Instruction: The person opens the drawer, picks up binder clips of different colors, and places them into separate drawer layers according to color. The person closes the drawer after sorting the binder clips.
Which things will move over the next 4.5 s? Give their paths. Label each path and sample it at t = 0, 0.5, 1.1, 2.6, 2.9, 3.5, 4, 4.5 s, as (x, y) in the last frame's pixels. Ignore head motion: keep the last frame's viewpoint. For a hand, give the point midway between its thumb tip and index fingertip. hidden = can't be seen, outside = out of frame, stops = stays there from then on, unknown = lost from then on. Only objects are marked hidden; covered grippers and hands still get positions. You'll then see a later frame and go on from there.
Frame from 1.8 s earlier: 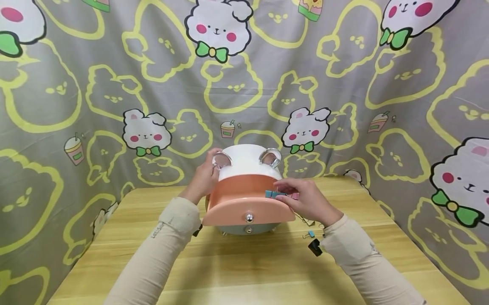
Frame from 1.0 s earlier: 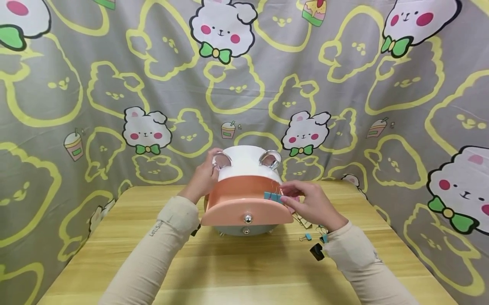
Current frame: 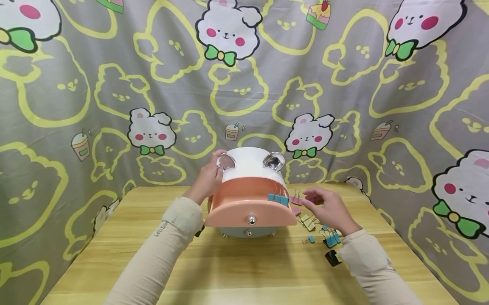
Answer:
right hand: (304, 200) (309, 207) (298, 208) (294, 206) (298, 206) (311, 213) (319, 218) (324, 225)

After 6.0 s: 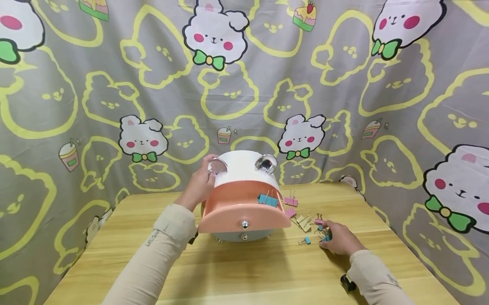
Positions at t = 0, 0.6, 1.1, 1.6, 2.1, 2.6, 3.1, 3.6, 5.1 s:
large blue binder clip: (326, 238) (324, 233) (322, 229) (317, 225) (314, 221) (311, 216) (309, 212) (306, 207) (294, 201)
right hand: (322, 239) (321, 234) (317, 229) (314, 224) (309, 219) (306, 213) (304, 209) (302, 205) (291, 199)

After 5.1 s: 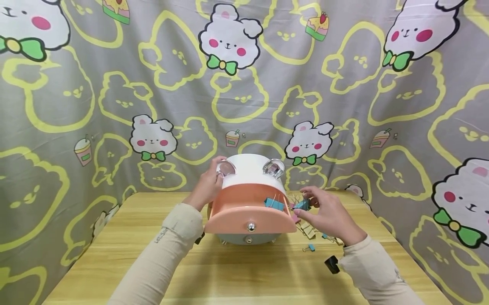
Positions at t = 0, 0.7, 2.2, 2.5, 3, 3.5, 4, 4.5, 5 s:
large blue binder clip: (303, 205) (296, 204) (281, 199) (276, 199) (270, 197) (267, 195) (253, 202) stops
right hand: (299, 203) (294, 202) (279, 198) (275, 197) (269, 195) (266, 193) (270, 194) (278, 194) (287, 196)

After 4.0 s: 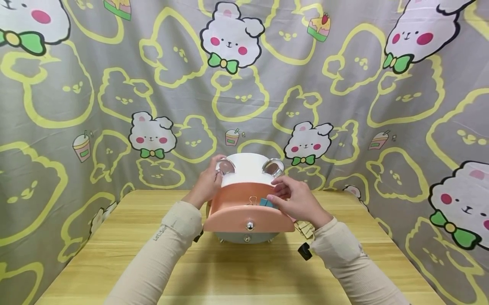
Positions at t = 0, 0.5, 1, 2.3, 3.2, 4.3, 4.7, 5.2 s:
pink drawer with silver knob: (249, 213) (249, 213) (249, 213) (249, 213) (249, 213) (248, 213) (248, 209) (248, 203)
left hand: (223, 164) (222, 164) (222, 164) (222, 164) (212, 189) (217, 202) (219, 202) (222, 199)
right hand: (270, 193) (278, 194) (286, 196) (305, 208) (302, 205) (285, 210) (285, 209) (284, 205)

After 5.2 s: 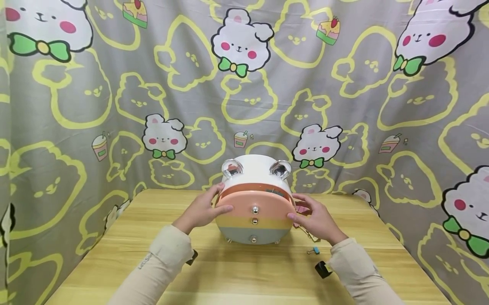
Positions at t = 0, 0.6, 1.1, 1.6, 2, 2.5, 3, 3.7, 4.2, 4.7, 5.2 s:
left hand: (230, 199) (228, 199) (225, 200) (224, 200) (225, 199) (226, 190) (231, 178) (243, 178) (242, 183) stops
right hand: (291, 206) (290, 203) (291, 202) (291, 202) (292, 203) (292, 203) (282, 211) (256, 226) (252, 226) stops

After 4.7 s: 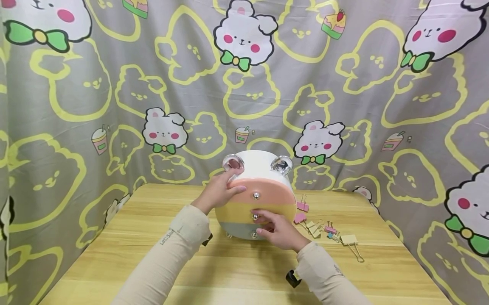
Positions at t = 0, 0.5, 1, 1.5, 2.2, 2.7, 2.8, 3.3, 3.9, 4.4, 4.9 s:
yellow drawer with silver knob: (254, 215) (255, 216) (255, 217) (256, 219) (256, 225) (256, 228) stops
right hand: (254, 223) (253, 225) (253, 227) (254, 232) (253, 242) (253, 248) (253, 249) (253, 250) (252, 252) (253, 254) (256, 260)

